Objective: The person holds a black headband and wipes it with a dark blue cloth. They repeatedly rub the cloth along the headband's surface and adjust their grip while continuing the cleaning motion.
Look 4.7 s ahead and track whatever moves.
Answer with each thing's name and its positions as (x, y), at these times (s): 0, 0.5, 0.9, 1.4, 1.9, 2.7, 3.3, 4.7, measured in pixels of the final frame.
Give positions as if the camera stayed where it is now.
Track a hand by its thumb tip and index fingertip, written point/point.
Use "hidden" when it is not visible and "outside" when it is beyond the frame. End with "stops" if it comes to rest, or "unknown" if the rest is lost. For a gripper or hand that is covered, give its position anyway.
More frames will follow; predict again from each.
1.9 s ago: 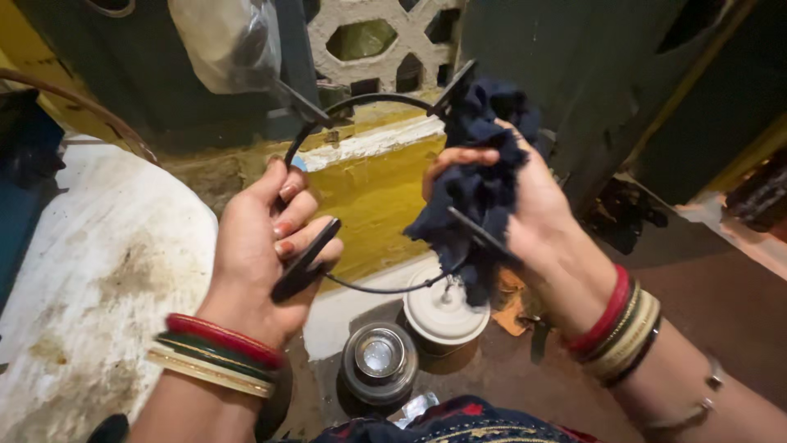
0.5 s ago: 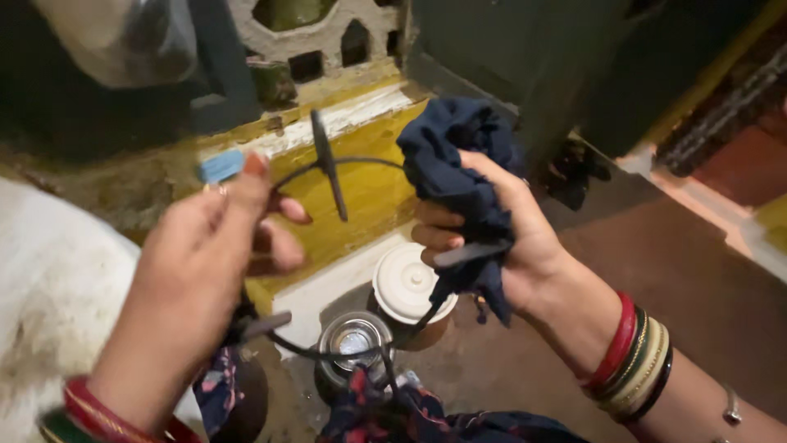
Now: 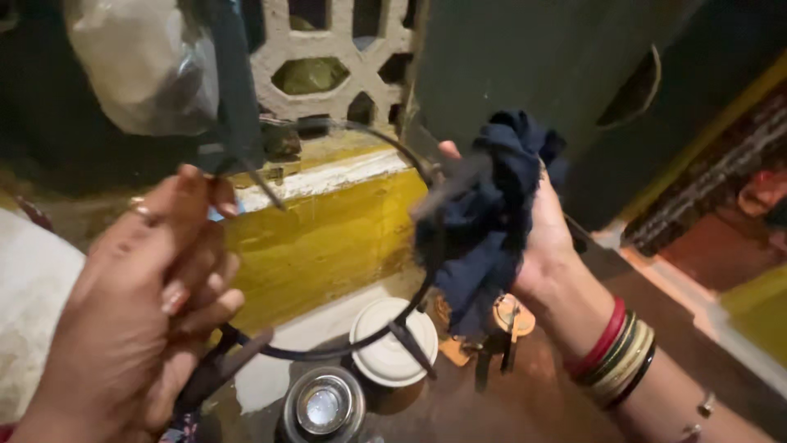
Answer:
black metal ring with four prongs (stove pan support): (322, 237) (328, 240) (327, 234) (337, 229) (334, 217) (348, 201) (350, 284) (310, 291)
dark blue cloth: (489, 219) (470, 189) (441, 222) (465, 276) (479, 235) (466, 257) (500, 235) (443, 258)
left hand: (184, 173)/(233, 208) (203, 207)/(233, 219) (207, 201)/(236, 212) (215, 198)/(247, 211) (211, 184)/(248, 196) (241, 192)/(270, 189) (273, 217)/(302, 221) (184, 221)/(241, 196)
right hand: (514, 129)/(454, 132) (452, 175)/(414, 196) (463, 225)/(456, 201) (441, 234)/(460, 235) (463, 222)/(434, 209) (466, 230)/(422, 221) (502, 219)/(445, 218) (444, 232)/(419, 230)

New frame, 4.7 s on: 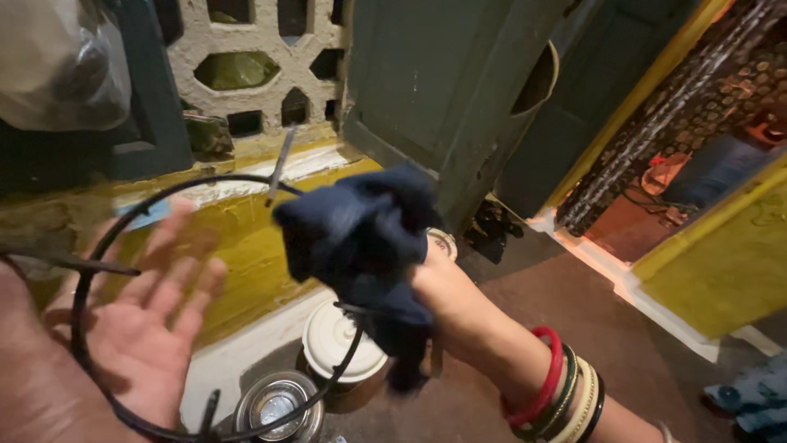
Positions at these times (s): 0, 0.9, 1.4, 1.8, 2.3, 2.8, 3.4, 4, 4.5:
black metal ring with four prongs (stove pan support): (221, 308) (254, 300) (305, 292) (244, 284) (241, 288) (275, 299) (272, 312) (279, 306) (279, 292)
dark blue cloth: (366, 256) (437, 252) (425, 215) (409, 285) (368, 228) (358, 265) (398, 295) (380, 267) (421, 287)
left hand: (44, 246)/(131, 209) (200, 262)/(204, 225) (248, 231)/(260, 217) (188, 236)/(207, 193) (165, 232)/(174, 203) (225, 253)/(223, 220) (187, 269)/(205, 229) (221, 257)/(223, 236) (206, 252)/(222, 214)
right hand: (362, 231)/(342, 230) (449, 196)/(406, 200) (402, 172)/(382, 187) (392, 182)/(341, 204) (405, 173)/(356, 142) (377, 212)/(352, 200) (404, 227)/(358, 242) (390, 239)/(364, 209) (431, 207)/(397, 230)

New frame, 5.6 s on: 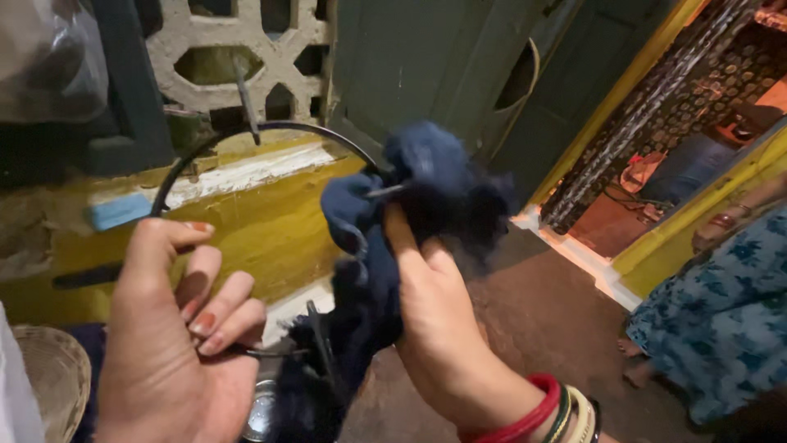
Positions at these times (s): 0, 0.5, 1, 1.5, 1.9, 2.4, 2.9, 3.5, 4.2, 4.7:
black metal ring with four prongs (stove pan support): (273, 237) (257, 242) (228, 216) (246, 213) (250, 227) (252, 225) (216, 225) (218, 264) (98, 303) outside
dark blue cloth: (381, 252) (359, 286) (322, 250) (359, 258) (339, 290) (383, 271) (358, 281) (335, 266) (249, 280) (304, 183)
left hand: (198, 225)/(177, 253) (160, 228)/(141, 274) (137, 201)/(112, 253) (150, 200)/(121, 256) (220, 207)/(183, 228) (162, 212)/(157, 258) (84, 173)/(48, 222) (104, 220)/(37, 260) outside outside
right hand: (394, 210)/(361, 211) (381, 196)/(351, 211) (364, 193)/(329, 189) (383, 173)/(326, 177) (356, 253)/(349, 219) (403, 182)/(358, 190) (383, 174)/(327, 197) (343, 180)/(311, 194) (255, 161)/(212, 200) (324, 114)/(278, 112)

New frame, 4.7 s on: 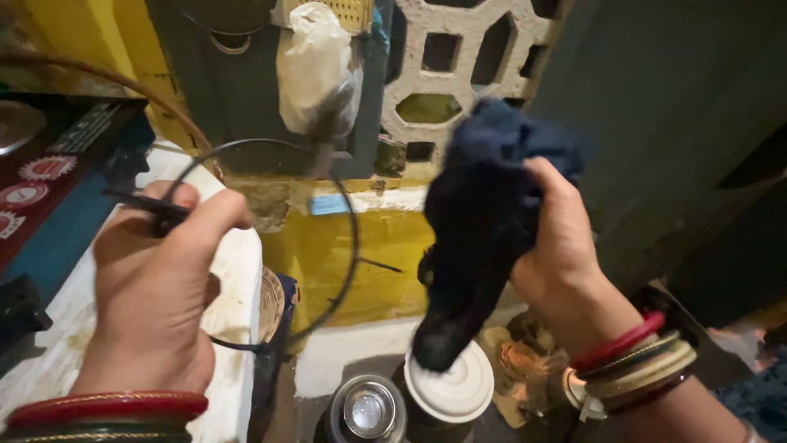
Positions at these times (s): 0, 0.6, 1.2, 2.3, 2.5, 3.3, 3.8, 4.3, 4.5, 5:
black metal ring with four prongs (stove pan support): (256, 244) (336, 248) (364, 264) (369, 273) (376, 291) (323, 284) (345, 304) (365, 323) (322, 320) (380, 322)
dark blue cloth: (482, 215) (510, 306) (462, 235) (419, 231) (440, 228) (500, 183) (426, 254) (469, 228) (554, 196) (440, 259)
left hand: (241, 203)/(194, 203) (250, 223)/(235, 196) (339, 242)/(304, 241) (340, 238)/(301, 232) (329, 236)/(284, 242) (290, 245)/(257, 246) (369, 283)/(328, 262) (348, 299)/(298, 295) (295, 297)/(254, 286) (364, 296)/(335, 306)
right hand: (520, 164)/(482, 154) (501, 200)/(445, 202) (469, 192)/(459, 175) (499, 147)/(466, 131) (513, 142)/(471, 137) (579, 106)/(515, 105) (418, 206)/(419, 156) (513, 131)/(490, 132) (596, 96)/(562, 95) (481, 199)/(477, 170)

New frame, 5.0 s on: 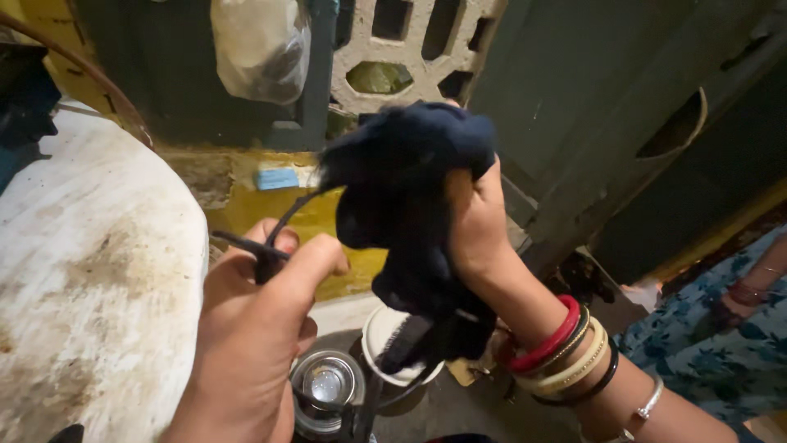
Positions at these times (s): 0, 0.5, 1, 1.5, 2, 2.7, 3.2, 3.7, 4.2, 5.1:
black metal ring with four prongs (stove pan support): (350, 281) (326, 270) (318, 250) (268, 219) (308, 204) (280, 157) (303, 178) (308, 203) (289, 187) (265, 229)
dark blue cloth: (408, 215) (468, 234) (472, 262) (448, 294) (406, 267) (371, 238) (390, 272) (385, 275) (367, 244) (394, 237)
left hand: (332, 254)/(302, 266) (299, 251)/(249, 240) (246, 212)/(210, 206) (185, 193)/(160, 214) (250, 193)/(222, 240) (190, 154)/(176, 196) (218, 162)/(210, 201) (228, 182)/(211, 214) (213, 185)/(212, 222) (203, 205)/(156, 235)
right hand: (448, 151)/(443, 122) (484, 145)/(462, 130) (444, 185)/(414, 160) (463, 186)/(433, 186) (394, 179)/(382, 208) (414, 122)/(362, 157) (418, 152)/(375, 192) (378, 176)/(359, 189) (407, 164)/(368, 193) (373, 183)/(358, 166)

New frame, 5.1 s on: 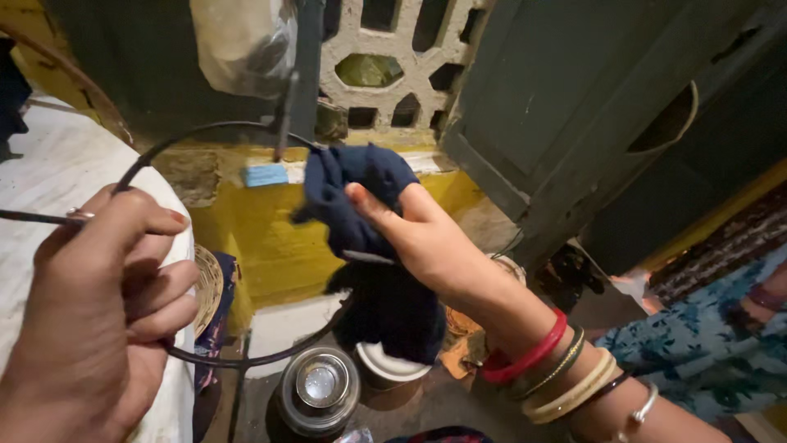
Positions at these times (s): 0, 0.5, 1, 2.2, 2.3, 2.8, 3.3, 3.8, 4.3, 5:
black metal ring with four prongs (stove pan support): (236, 242) (247, 245) (291, 289) (194, 294) (184, 289) (145, 285) (180, 284) (146, 275) (136, 179) (173, 176)
dark blue cloth: (375, 246) (386, 282) (374, 225) (310, 246) (320, 265) (317, 272) (301, 230) (309, 261) (271, 264) (318, 262)
left hand: (168, 219)/(116, 254) (139, 210)/(127, 222) (250, 243)/(231, 258) (120, 240)/(81, 268) (100, 235)/(54, 273) (34, 218)/(10, 256) (89, 236)/(27, 274) (2, 253)/outside (24, 199)/(16, 250) (31, 173)/(28, 234)
right hand: (350, 191)/(337, 172) (412, 187)/(386, 207) (351, 226)/(351, 214) (294, 192)/(287, 193) (302, 172)/(303, 203) (290, 156)/(284, 201) (263, 169)/(261, 159) (291, 149)/(284, 175) (288, 160)/(261, 178) (331, 168)/(301, 197)

